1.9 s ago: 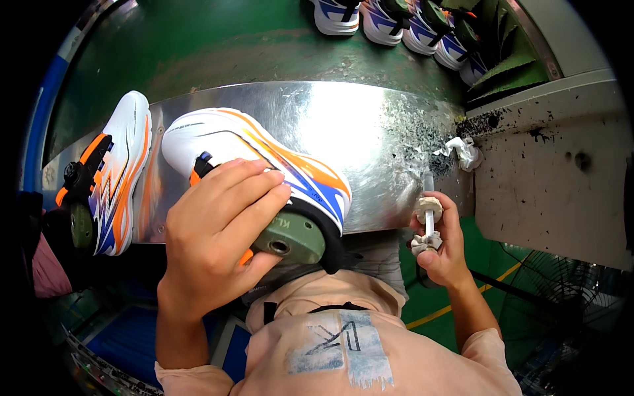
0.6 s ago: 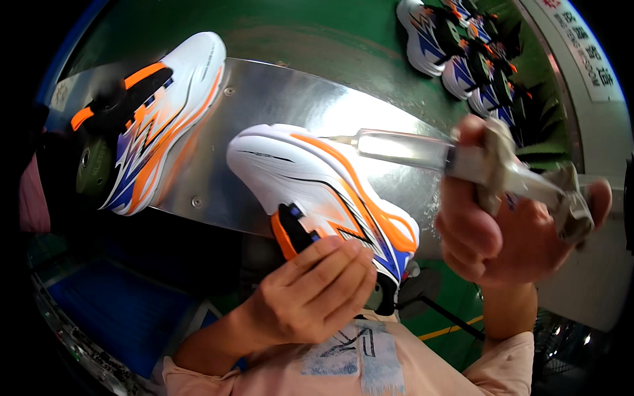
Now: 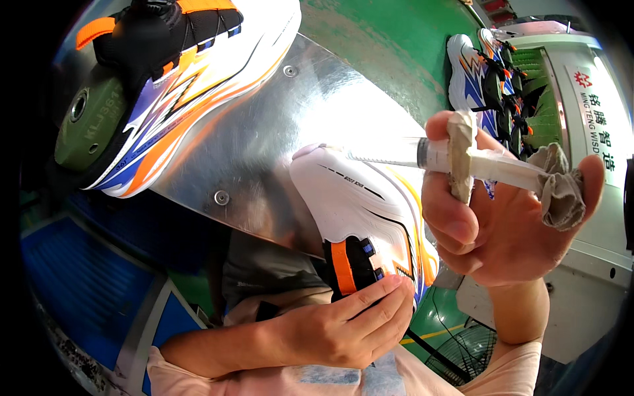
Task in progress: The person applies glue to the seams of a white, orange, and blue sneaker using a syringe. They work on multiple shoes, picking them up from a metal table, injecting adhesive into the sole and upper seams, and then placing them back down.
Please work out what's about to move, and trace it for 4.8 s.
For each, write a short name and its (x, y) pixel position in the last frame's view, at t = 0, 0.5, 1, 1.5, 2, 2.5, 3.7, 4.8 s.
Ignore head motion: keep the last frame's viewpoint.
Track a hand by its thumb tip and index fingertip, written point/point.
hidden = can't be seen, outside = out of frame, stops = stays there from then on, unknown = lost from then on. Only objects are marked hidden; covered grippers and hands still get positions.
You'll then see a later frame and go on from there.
white, orange and blue sneaker: (369, 220) (347, 220) (326, 215) (330, 224) (356, 228) (438, 240) (387, 253) (347, 253)
glue syringe with taped grips: (451, 158) (482, 255) (459, 307) (456, 313) (451, 302) (460, 290) (451, 234) (469, 317)
left hand: (388, 319)/(398, 305) (383, 316)/(394, 305) (373, 307)/(387, 300) (378, 301)/(394, 291) (386, 291)/(418, 259) (414, 257)/(455, 214) (395, 295)/(432, 269) (357, 297)/(368, 300)
right hand: (594, 141)/(428, 122) (580, 300)/(472, 229) (523, 335)/(433, 287) (505, 330)/(433, 300) (490, 325)/(438, 290) (486, 313)/(432, 272) (487, 236)/(464, 232) (509, 336)/(457, 304)

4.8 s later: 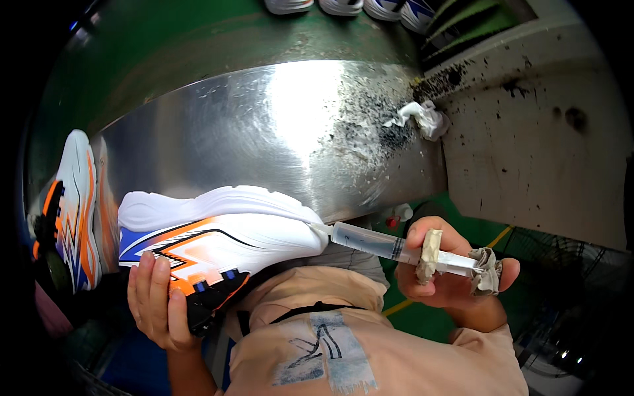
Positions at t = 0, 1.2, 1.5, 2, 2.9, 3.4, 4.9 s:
white, orange and blue sneaker: (213, 243) (245, 155) (204, 0) outside stops
glue syringe with taped grips: (416, 254) (368, 250) (393, 161) (372, 164) (372, 159) (406, 158) (472, 190)
left hand: (198, 288)/(173, 291) (189, 170)/(179, 104) (181, 2)/outside (150, 82)/(144, 76) (184, 99)/(174, 87) (183, 91)/(175, 84) (197, 83)/(185, 87)
right hand: (534, 259)/(386, 239) (419, 356)/(356, 229) (366, 235)/(386, 150) (354, 227)/(366, 155) (352, 221)/(366, 148) (357, 227)/(396, 154) (528, 240)/(475, 164)

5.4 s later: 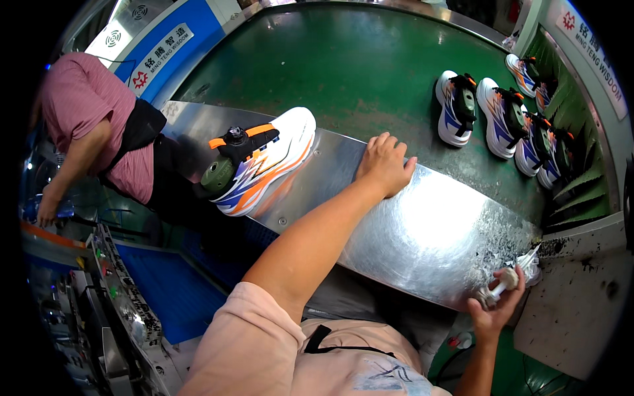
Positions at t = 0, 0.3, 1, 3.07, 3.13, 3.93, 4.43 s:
white, orange and blue sneaker: (263, 163) (263, 163) (263, 163) (353, 167) (353, 167) (338, 179) (347, 182)
glue syringe with taped grips: (507, 277) (497, 269) (496, 268) (483, 269) stops
left hand: (413, 161)/(401, 152) (411, 159)/(401, 149) (409, 159)/(400, 145) (329, 108)/(329, 119) (331, 108)/(330, 120) (293, 138)/(307, 130) (309, 131)/(325, 128)
right hand: (471, 303)/(517, 266) (457, 291)/(501, 259) (451, 296)/(499, 259) (459, 289)/(481, 260) stops

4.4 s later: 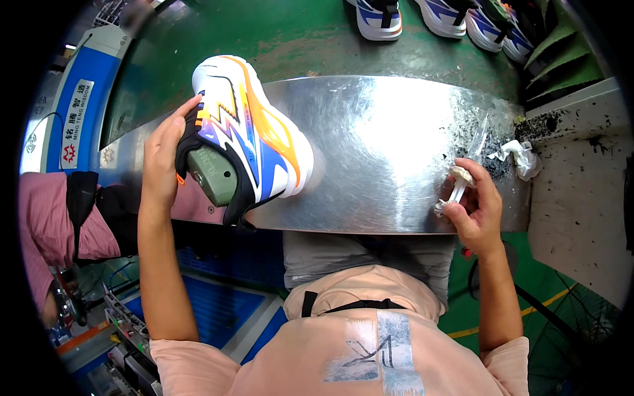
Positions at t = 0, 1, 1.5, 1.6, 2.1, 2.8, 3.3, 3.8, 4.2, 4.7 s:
white, orange and blue sneaker: (243, 141) (270, 121) (278, 133) (278, 133) (278, 133) (278, 133) (278, 133) (278, 133) (278, 133) (264, 129)
glue syringe with taped grips: (464, 172) (463, 175) (461, 174) (463, 174) (447, 174) (493, 169) (497, 194) (496, 199) (499, 178) (516, 192)
left hand: (178, 114)/(201, 98) (228, 63)/(231, 84) (319, 44)/(299, 45) (319, 52)/(304, 50) (310, 57)/(300, 50) (315, 43)/(307, 34) (317, 42)/(309, 34) (319, 41)/(311, 32) (322, 30)/(313, 22) (223, 92)/(227, 79)
right hand: (443, 204)/(457, 163) (438, 208)/(455, 165) (438, 207)/(454, 165) (438, 207)/(455, 166) (435, 202)/(446, 166) (477, 196)/(486, 183) (494, 225)/(500, 192) (497, 228)/(503, 197) (497, 203)/(506, 172) (427, 207)/(431, 174)

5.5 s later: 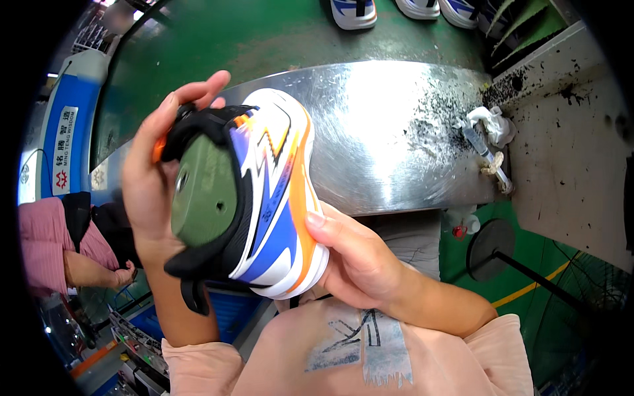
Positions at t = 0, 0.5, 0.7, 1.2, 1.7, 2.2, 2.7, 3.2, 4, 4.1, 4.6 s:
white, orange and blue sneaker: (253, 193) (271, 192) (272, 196) (275, 195) (274, 199) (270, 205) (263, 194) (265, 196) (268, 196) (267, 195) (249, 197)
left hand: (170, 100)/(201, 86) (194, 87)/(227, 83) (194, 91)/(227, 87) (191, 102)/(226, 95) (186, 129)/(217, 114) (178, 156)/(201, 140) (166, 141)/(194, 128) (162, 143)/(191, 132) (166, 148)/(191, 135) (166, 144)/(191, 132) (177, 101)/(197, 106)
right hand: (310, 210)/(264, 196) (329, 204)/(280, 196) (330, 206)/(280, 199) (330, 209)/(283, 200) (327, 222)/(284, 212) (318, 230)/(290, 216) (317, 217)/(280, 209) (312, 226)/(283, 211) (309, 228)/(295, 230) (310, 228)/(297, 229) (292, 230)/(272, 225)

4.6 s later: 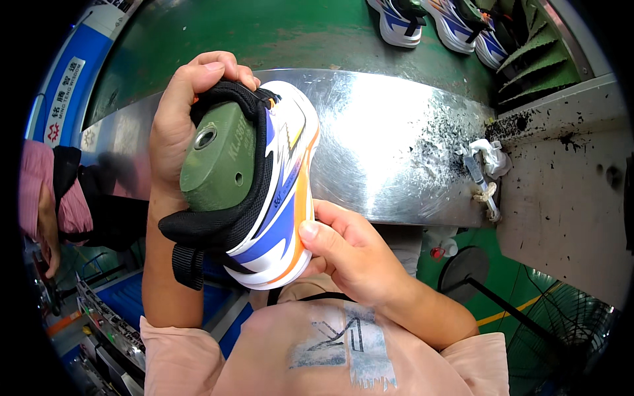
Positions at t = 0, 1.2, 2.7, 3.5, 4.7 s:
white, orange and blue sneaker: (253, 183) (314, 173) (319, 170) (309, 177) (311, 176)
left hand: (208, 65)/(228, 76) (215, 151)/(238, 126) (224, 155)/(238, 127) (214, 167)/(221, 135) (219, 176)/(223, 148)
right hand: (299, 224)/(272, 215) (356, 179)/(347, 165) (356, 180)/(362, 180) (352, 180)/(356, 178) (351, 184)/(356, 185)

